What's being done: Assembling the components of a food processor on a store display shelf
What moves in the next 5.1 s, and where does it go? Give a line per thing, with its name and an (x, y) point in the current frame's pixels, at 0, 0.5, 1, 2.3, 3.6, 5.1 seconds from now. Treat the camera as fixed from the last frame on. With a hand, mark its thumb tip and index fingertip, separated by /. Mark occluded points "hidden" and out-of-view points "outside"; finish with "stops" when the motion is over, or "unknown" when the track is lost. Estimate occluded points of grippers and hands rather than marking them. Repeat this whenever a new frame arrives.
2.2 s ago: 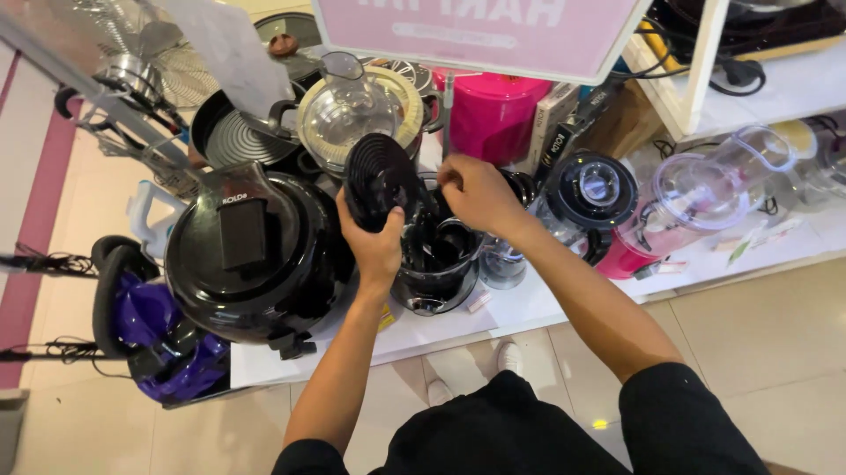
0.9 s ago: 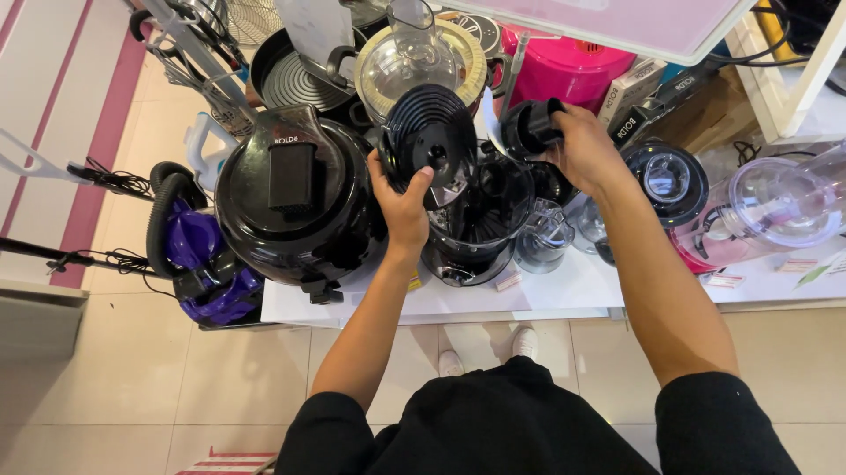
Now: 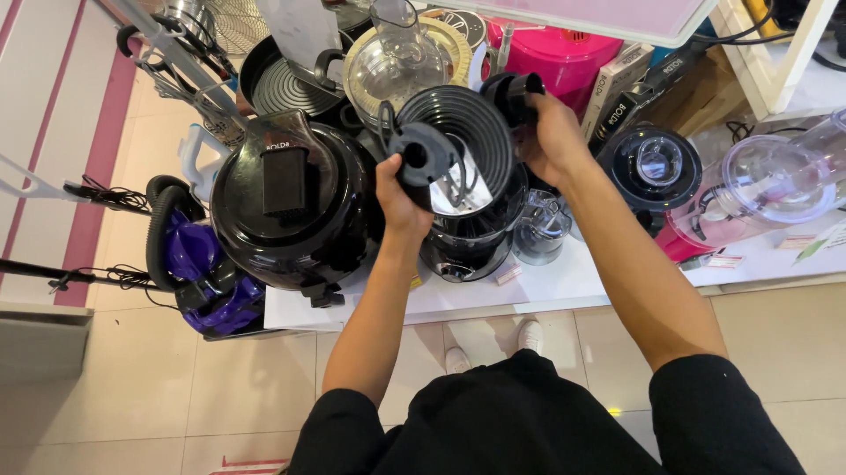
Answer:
black ridged slicing disc: (456, 145) (466, 138) (457, 140) (486, 134) (490, 144) (432, 143)
chopping blade with black hub: (510, 98) (518, 90) (517, 88) (551, 85) (537, 94) (466, 76)
perforated metal grater insert: hidden hidden hidden hidden (461, 155) (402, 157)
black plastic spatula: hidden hidden hidden hidden (435, 136) (381, 159)
left hand: (398, 155)/(414, 139) (436, 149)/(422, 132) (444, 129)/(422, 129) (458, 177)/(429, 166) (450, 127)/(448, 139) (381, 138)/(391, 141)
right hand: (526, 97)/(505, 94) (520, 93)/(494, 102) (525, 90)/(527, 91) (551, 94)/(563, 88) (531, 101)/(550, 96) (476, 83)/(482, 59)

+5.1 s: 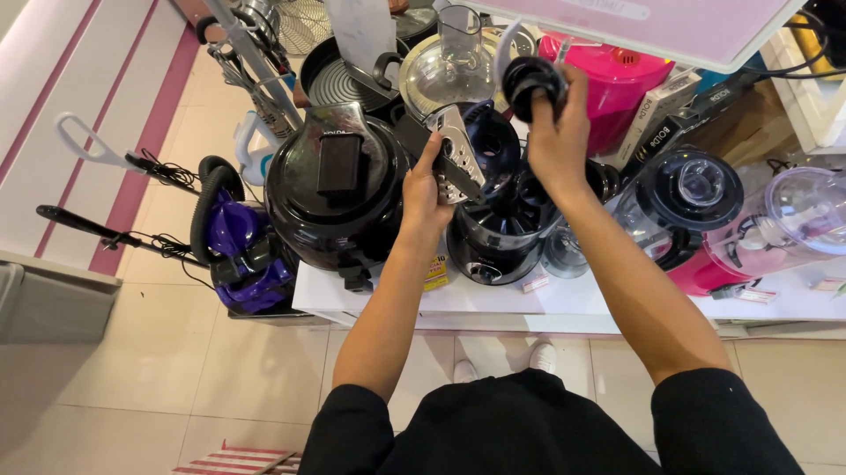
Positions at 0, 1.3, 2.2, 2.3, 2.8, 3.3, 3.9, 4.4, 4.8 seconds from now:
black ridged slicing disc: (486, 145) (525, 191) outside outside outside outside outside outside outside
chopping blade with black hub: (531, 84) (544, 135) outside outside outside outside outside outside outside
perforated metal grater insert: (456, 156) (506, 183) outside outside outside outside outside outside outside
black plastic spatula: (436, 156) (486, 181) outside outside outside outside outside outside outside
left hand: (441, 135)/(447, 141) (492, 159)/(492, 172) outside outside outside outside outside outside outside
right hand: (538, 92)/(547, 71) (544, 150)/(559, 128) outside outside outside outside outside outside outside

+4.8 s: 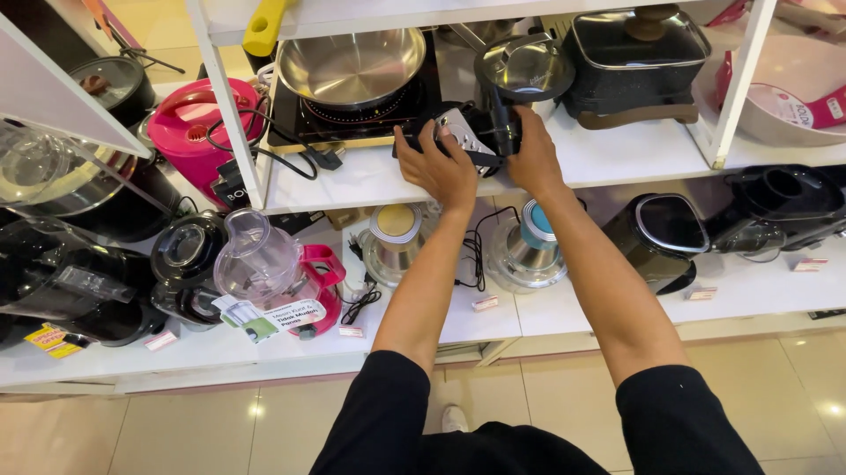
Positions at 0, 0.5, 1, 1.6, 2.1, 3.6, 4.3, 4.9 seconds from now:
chopping blade with black hub: (502, 127) (514, 141) (518, 141) (516, 133) (524, 134) (530, 146) (531, 127) (532, 143)
black plastic spatula: (447, 150) (451, 163) (434, 133) (431, 136) (434, 155) (443, 168) (424, 168) (358, 190)
left hand: (443, 130)/(431, 122) (487, 148)/(470, 130) (498, 118)/(472, 116) (489, 146)/(489, 124) (478, 161)/(487, 148) (487, 174)/(488, 156) (473, 172)/(476, 153) (375, 177)/(372, 161)
right hand: (511, 142)/(515, 109) (520, 170)/(530, 120) (508, 184)/(536, 112) (499, 164)/(537, 110) (517, 159)/(538, 125) (510, 173)/(546, 134) (491, 165)/(497, 154) (451, 156)/(466, 150)

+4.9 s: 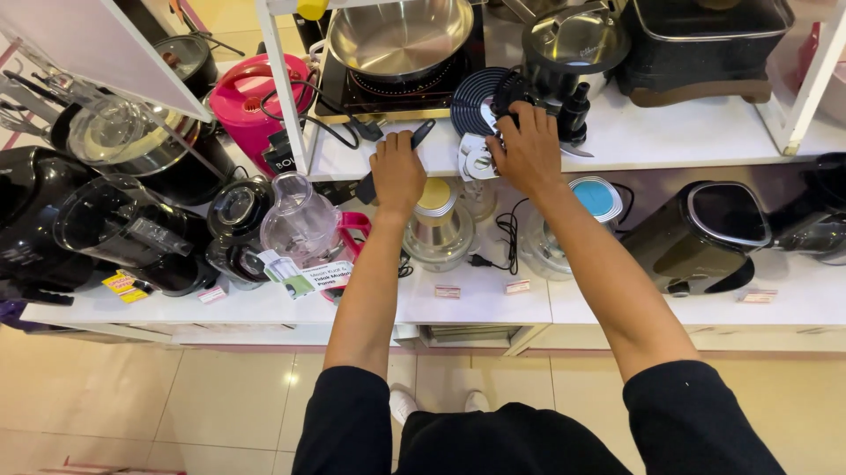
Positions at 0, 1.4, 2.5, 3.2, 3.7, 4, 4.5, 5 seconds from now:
perforated metal grater insert: hidden (422, 136) hidden hidden hidden hidden (276, 128) (276, 128)
black plastic spatula: (394, 161) (371, 170) stops
left hand: (412, 151)/(410, 135) (397, 140)/(387, 133) (119, 215)/(126, 206) (112, 207)/(115, 190) (133, 232)/(147, 205) (128, 228)/(147, 202) (58, 215)/(103, 189) (195, 192)/(208, 188)
right hand: (488, 132)/(503, 126) (462, 149)/(464, 135) (136, 219)/(131, 202) (129, 197)/(132, 187) (137, 210)/(143, 212) (109, 181)/(113, 180) (246, 204)/(260, 197) (244, 214)/(261, 208)

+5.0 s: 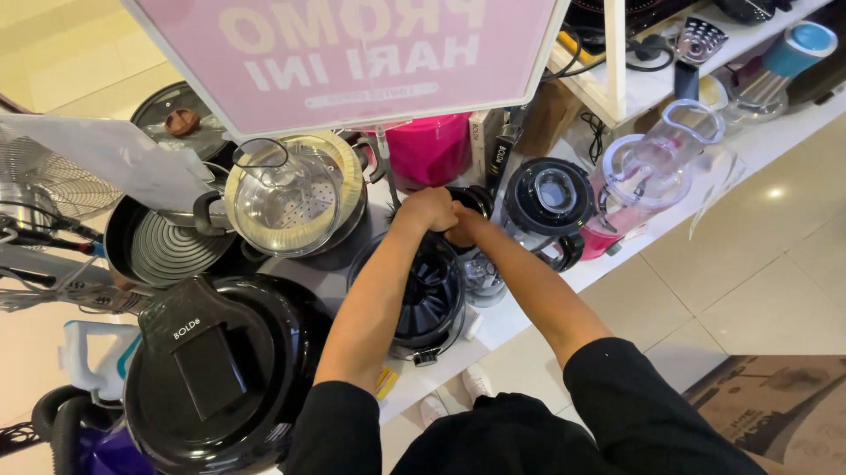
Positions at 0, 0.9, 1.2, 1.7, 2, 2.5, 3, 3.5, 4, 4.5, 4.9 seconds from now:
small round black attachment: hidden (441, 178) (450, 196) (438, 184) (447, 198) (458, 204) (413, 244) (409, 280) (421, 275) (388, 248) (366, 272)
left hand: (460, 217)/(444, 214) (457, 200)/(432, 167) (458, 164)/(445, 178) (456, 196)/(425, 164) (458, 206)/(439, 185) (462, 205)/(450, 191) (404, 240)/(405, 239) (395, 300)/(401, 260) (427, 306)/(412, 262) (378, 246)/(387, 221) (369, 263)/(363, 248)
right hand: (446, 235)/(447, 222) (438, 173)/(442, 172) (439, 159)/(450, 181) (439, 178)/(452, 177) (445, 207)/(460, 191) (454, 230)/(459, 216) (428, 259)/(418, 249) (406, 308)/(417, 270) (438, 283)/(427, 259) (377, 277)/(369, 219) (409, 341)/(405, 261)

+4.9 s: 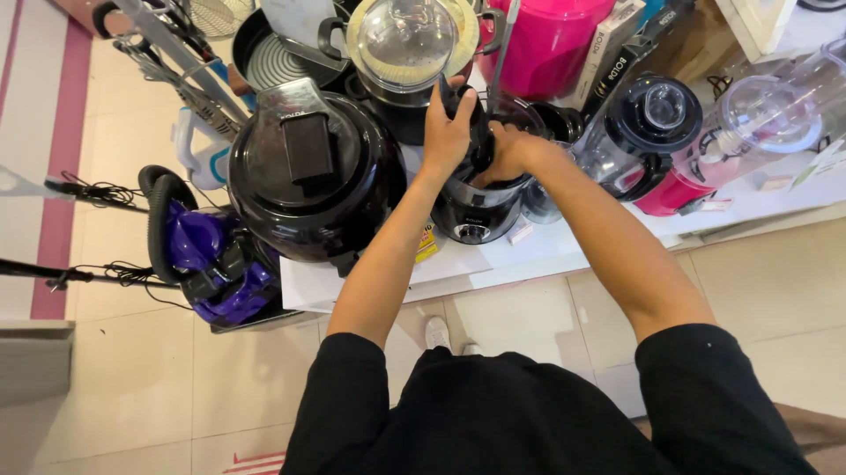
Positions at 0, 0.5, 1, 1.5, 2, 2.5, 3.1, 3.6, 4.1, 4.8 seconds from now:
small round black attachment: (460, 106) (468, 123) (464, 123) (455, 116) (473, 132) (469, 136) (439, 90) (409, 129) stops
black fluted disc: (486, 166) (488, 161) (489, 164) (488, 160) (489, 160) (482, 155) (491, 74) (448, 104) stops
left hand: (469, 93)/(465, 83) (483, 115)/(471, 98) (475, 116)/(463, 101) (466, 108)/(458, 99) (482, 103)/(467, 106) (476, 115)/(466, 122) (439, 83)/(420, 56) (408, 126)/(406, 108) (410, 127)/(404, 108) (416, 127)/(411, 107)
right hand: (472, 188)/(491, 123) (467, 186)/(493, 135) (462, 181)/(487, 137) (464, 186)/(488, 144) (460, 185)/(478, 154) (454, 182)/(472, 137) (548, 57)/(518, 58) (486, 139)/(486, 141) (493, 134)/(485, 136) (490, 149)/(491, 151)

